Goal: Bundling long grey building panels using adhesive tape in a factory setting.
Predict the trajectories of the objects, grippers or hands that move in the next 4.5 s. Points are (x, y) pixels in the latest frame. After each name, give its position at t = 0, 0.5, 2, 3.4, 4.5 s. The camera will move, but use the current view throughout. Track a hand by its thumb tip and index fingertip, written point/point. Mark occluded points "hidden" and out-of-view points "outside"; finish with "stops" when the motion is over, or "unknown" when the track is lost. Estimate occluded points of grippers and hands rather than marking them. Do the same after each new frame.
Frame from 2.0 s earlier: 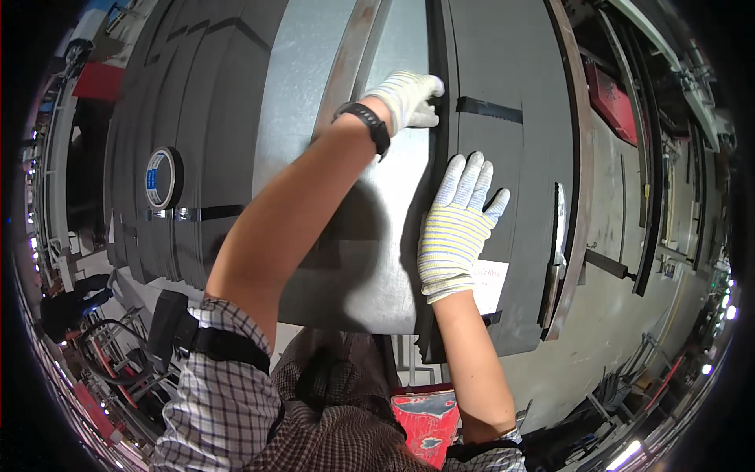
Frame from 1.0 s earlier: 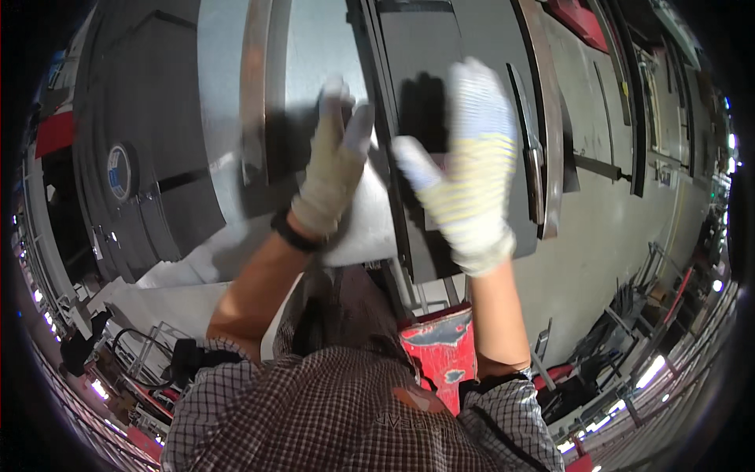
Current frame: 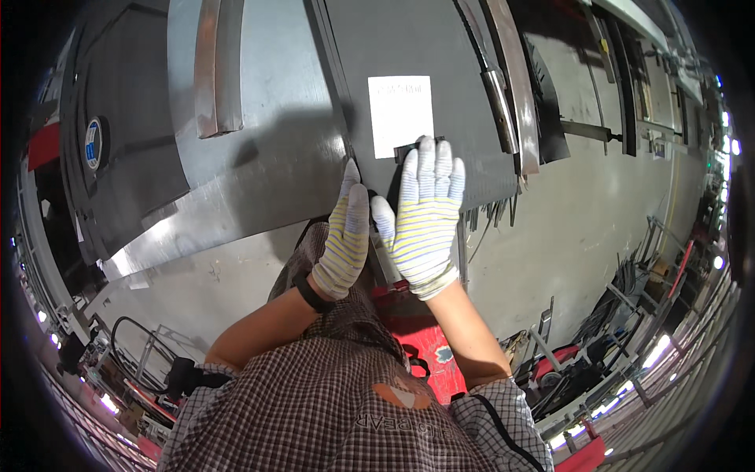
long knife with metal handle: (490, 77) (490, 77) (501, 213) (482, 233) (460, 211)
left hand: (354, 182)/(370, 158) (350, 185)/(362, 167) (444, 165)/(444, 98) (439, 148)/(454, 110) (434, 144)/(460, 115)
right hand: (375, 200)/(418, 150) (373, 228)/(360, 186) (492, 197)/(480, 200) (489, 282)/(497, 250) (460, 225)/(470, 222)

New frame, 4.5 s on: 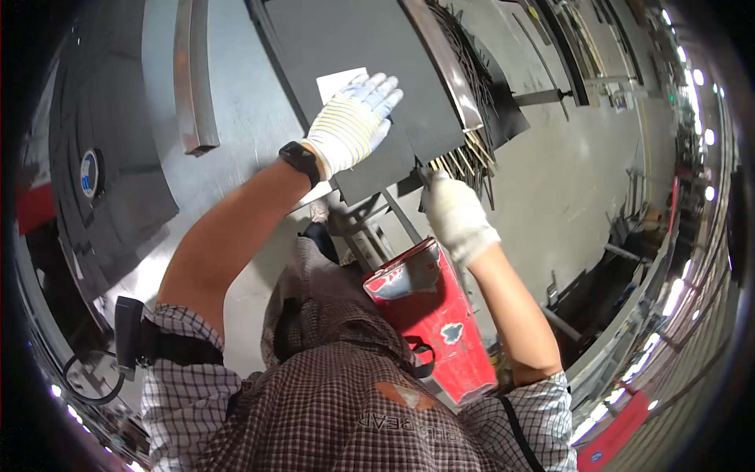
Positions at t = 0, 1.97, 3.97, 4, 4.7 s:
grey panel bundle with white label: (324, 53) (324, 53) (308, 31) (300, 30) (351, 83)
long knife with metal handle: (425, 179) (176, 117) (185, 144) stops
left hand: (382, 123)/(398, 92) (232, 160)/(211, 138) (360, 196)/(332, 181) (356, 192)/(328, 179) (402, 246)/(370, 234)
right hand: (427, 190)/(436, 187) (435, 189)/(420, 184) (425, 172)/(413, 171) (419, 168)/(405, 167) (443, 226)/(443, 211)

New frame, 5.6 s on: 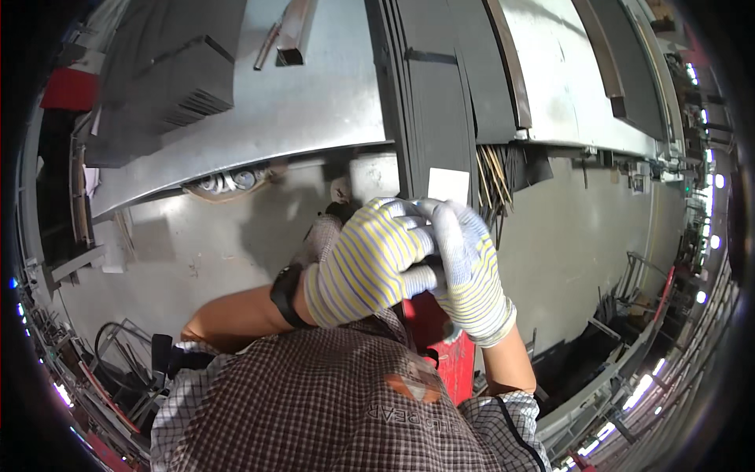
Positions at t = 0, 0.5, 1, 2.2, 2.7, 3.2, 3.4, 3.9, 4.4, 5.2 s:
black tape roll with blue core: (259, 73) (491, 282) (459, 287) (419, 257) hidden hidden hidden hidden (493, 207) (467, 204)
grey panel bundle with white label: (432, 83) (432, 83) (432, 83) (432, 83) (432, 83) (455, 106) (459, 133) (454, 157) stops
left hand: (434, 279)/(430, 246) (448, 299)/(447, 276) (422, 312)/(413, 301) (399, 264)/(404, 246) (440, 260)/(426, 224) (440, 203)/(421, 180) (436, 213)/(426, 188) (433, 230)/(408, 205) (396, 191)/(395, 191) (421, 201)/(421, 200)
right hand: (421, 255)/(420, 202) (492, 313)/(501, 296) (448, 351)/(465, 316) (420, 257)/(468, 211) (491, 233)/(494, 228) (484, 192)/(486, 189) (481, 199)/(487, 192) (482, 221)/(489, 207) (424, 238)/(466, 202) (422, 231)/(433, 209)

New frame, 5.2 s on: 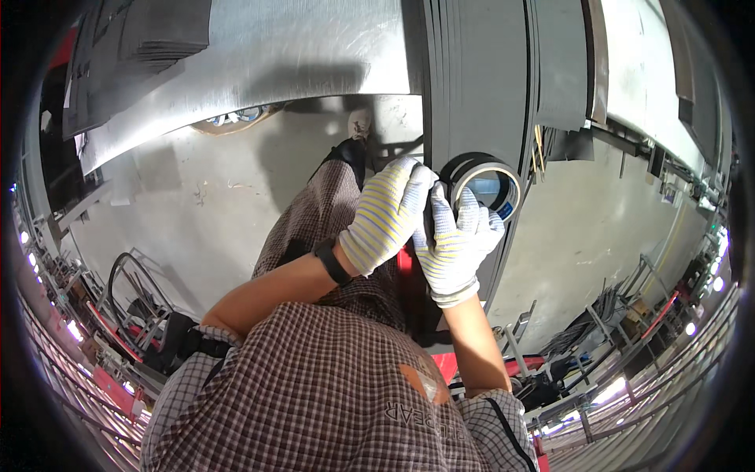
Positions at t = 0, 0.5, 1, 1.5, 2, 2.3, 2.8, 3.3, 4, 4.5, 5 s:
black tape roll with blue core: (485, 194) (502, 201) (557, 176) (534, 179) (429, 196) (557, 188) (532, 190) (513, 191) (465, 243) (399, 218) (348, 200)
grey panel bundle with white label: (478, 112) (478, 112) (478, 112) (478, 112) (478, 112) (478, 112) (471, 104) (464, 120) (482, 139) stops
left hand: (424, 179)/(426, 173) (423, 241)/(415, 227) (398, 189)/(393, 185) (447, 157)/(447, 138) (403, 161)/(421, 160) (447, 203)/(438, 173) (464, 147)/(438, 106) (443, 189)/(420, 138) (426, 262)/(419, 251) (422, 178)/(420, 167) (371, 212)/(380, 189)
right hand: (421, 211)/(440, 188) (461, 255)/(446, 216) (537, 195)/(545, 188) (420, 204)/(477, 158) (428, 226)/(473, 174) (522, 207)/(525, 193) (509, 163)/(508, 153) (492, 192)/(498, 177) (481, 290)/(453, 255) (523, 203)/(538, 188) (422, 213)/(477, 169)

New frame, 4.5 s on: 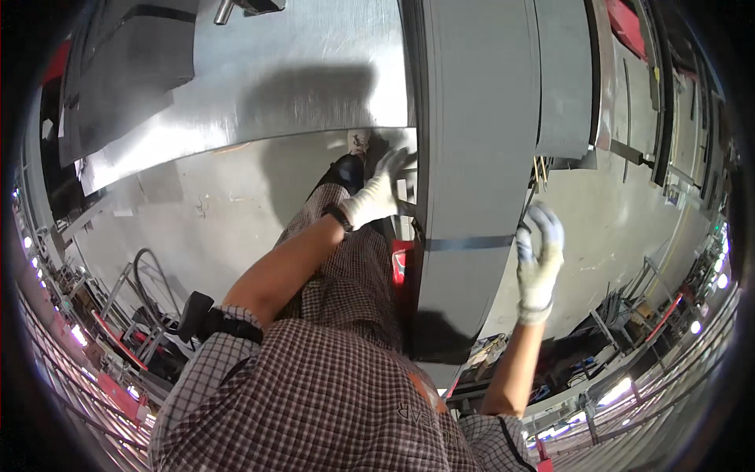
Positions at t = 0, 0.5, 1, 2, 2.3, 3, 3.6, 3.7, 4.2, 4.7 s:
black tape roll with blue core: (390, 256) (344, 233) (534, 261) (536, 233) (536, 227) (530, 227) (393, 215) (373, 213) (431, 277) (543, 227)
grey panel bundle with white label: (474, 189) (474, 189) (474, 189) (456, 276) (458, 286) (463, 252) stops
left hand: (421, 202)/(420, 191) (367, 244)/(376, 222) (445, 232)/(446, 210) (452, 236)/(433, 183) (443, 244)/(409, 186) (412, 239)/(408, 235) (445, 215)/(456, 206) (389, 234)/(400, 213) (488, 215)/(500, 197) (491, 224)/(501, 182)
right hand: (522, 234)/(538, 219) (417, 247)/(474, 204) (503, 269)/(510, 249) (490, 219)/(500, 202) (494, 241)/(516, 212) (514, 235)/(524, 226) (413, 265)/(507, 239) (414, 262)/(507, 239) (420, 309)/(423, 279) (531, 234)/(538, 215)

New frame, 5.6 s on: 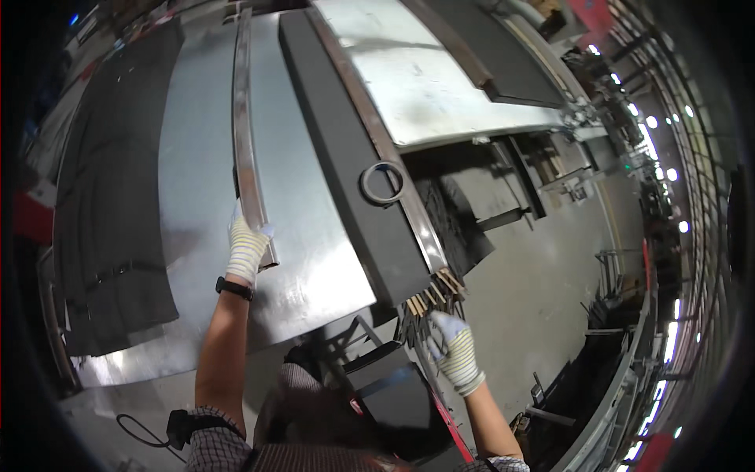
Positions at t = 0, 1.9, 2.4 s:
long rusty square metal tube: (245, 136) (199, 78) (199, 78)
row of taped grey panel bundles: (112, 195) (93, 194) (121, 219)
left hand: (271, 227)/(249, 200) (96, 319)/(79, 290) (69, 255)/(81, 245)
right hand: (431, 340)/(436, 318) (186, 148)/(221, 141) (239, 155)/(235, 171)

